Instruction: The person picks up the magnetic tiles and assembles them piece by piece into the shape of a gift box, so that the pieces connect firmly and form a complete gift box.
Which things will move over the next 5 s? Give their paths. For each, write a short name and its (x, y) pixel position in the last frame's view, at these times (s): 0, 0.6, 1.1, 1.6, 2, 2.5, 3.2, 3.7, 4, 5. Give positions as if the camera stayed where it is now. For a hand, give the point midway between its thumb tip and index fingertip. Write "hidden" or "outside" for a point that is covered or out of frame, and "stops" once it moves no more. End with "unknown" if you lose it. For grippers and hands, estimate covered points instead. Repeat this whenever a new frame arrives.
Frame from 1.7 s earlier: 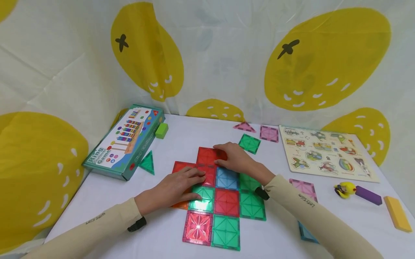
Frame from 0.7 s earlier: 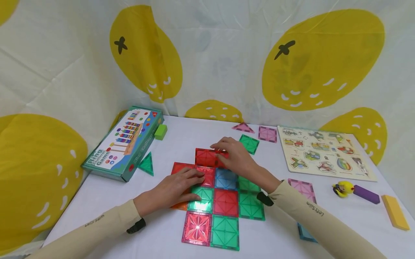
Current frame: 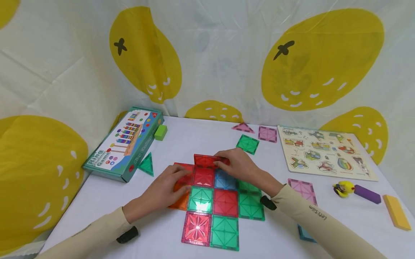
left hand: (194, 183) (174, 189) (177, 186) (175, 180) (185, 171) (195, 169) (200, 152) stops
right hand: (218, 163) (218, 163) (218, 164) (218, 164) (218, 164) (218, 164) (217, 164) (218, 163) (220, 163) (262, 187)

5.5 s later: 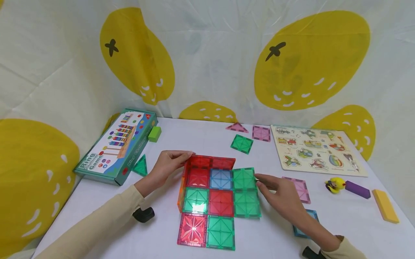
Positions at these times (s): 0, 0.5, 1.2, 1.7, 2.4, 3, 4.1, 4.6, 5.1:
left hand: (195, 153) (195, 153) (196, 154) (196, 154) (223, 204) (222, 237) (216, 222) (206, 162) (197, 151)
right hand: (260, 179) (249, 178) (242, 169) (233, 155) stops

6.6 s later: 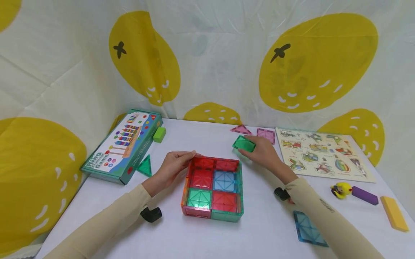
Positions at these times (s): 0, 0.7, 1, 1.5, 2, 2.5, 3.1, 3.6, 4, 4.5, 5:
green square magnetic tile: (244, 145) (225, 149) (213, 159) (205, 166) stops
pink square magnetic tile: (266, 135) (266, 135) (266, 135) (266, 135) (266, 135) (266, 135) (266, 135) (266, 135) (262, 136) (262, 139) (260, 150)
right hand: (246, 144) (227, 149) (213, 162) (204, 169) (201, 171) (202, 170) (249, 142) (265, 138) (264, 138) (264, 138) (259, 147)

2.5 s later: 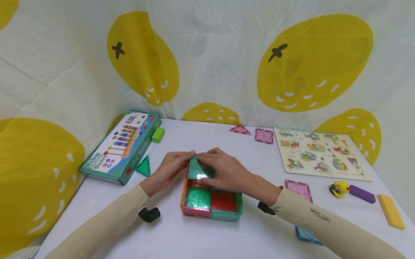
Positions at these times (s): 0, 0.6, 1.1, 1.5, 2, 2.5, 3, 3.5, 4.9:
pink square magnetic tile: (264, 136) (264, 136) (264, 136) (260, 135) (260, 138) (258, 149) (247, 153) (226, 171) (224, 169)
right hand: (201, 170) (247, 142) (263, 138) (263, 137) (263, 138) (257, 147) (244, 155) (224, 172) (266, 174)

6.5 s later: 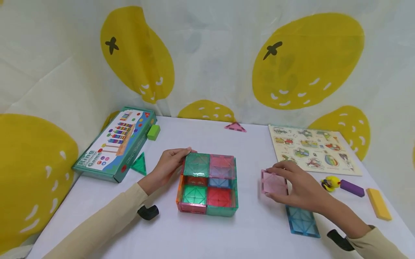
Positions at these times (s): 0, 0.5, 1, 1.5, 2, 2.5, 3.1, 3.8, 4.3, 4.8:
pink square magnetic tile: (274, 185) (230, 183) (194, 190) stops
blue square magnetic tile: (303, 222) (303, 222) (303, 222) (303, 222) (303, 222) (303, 222) (299, 218) (279, 201) (233, 194) (222, 192)
right hand: (271, 185) (225, 184) (191, 195) (189, 194) (224, 181) (278, 200) (290, 219) (274, 205) (229, 196) (219, 196)

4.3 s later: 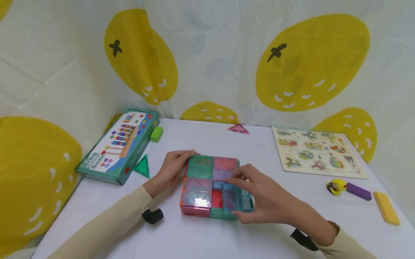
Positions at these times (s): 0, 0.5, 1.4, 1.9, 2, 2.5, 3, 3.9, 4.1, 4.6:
blue square magnetic tile: (237, 197) (225, 195) stops
pink triangular magnetic tile: (238, 129) (238, 129) (238, 129) (238, 129) (239, 129) (236, 128) (236, 129) (214, 154) (203, 164) (194, 173)
right hand: (233, 199) (222, 199) (234, 170) (253, 132) (253, 130) (245, 131) (243, 130) (225, 158) (214, 166) (205, 174)

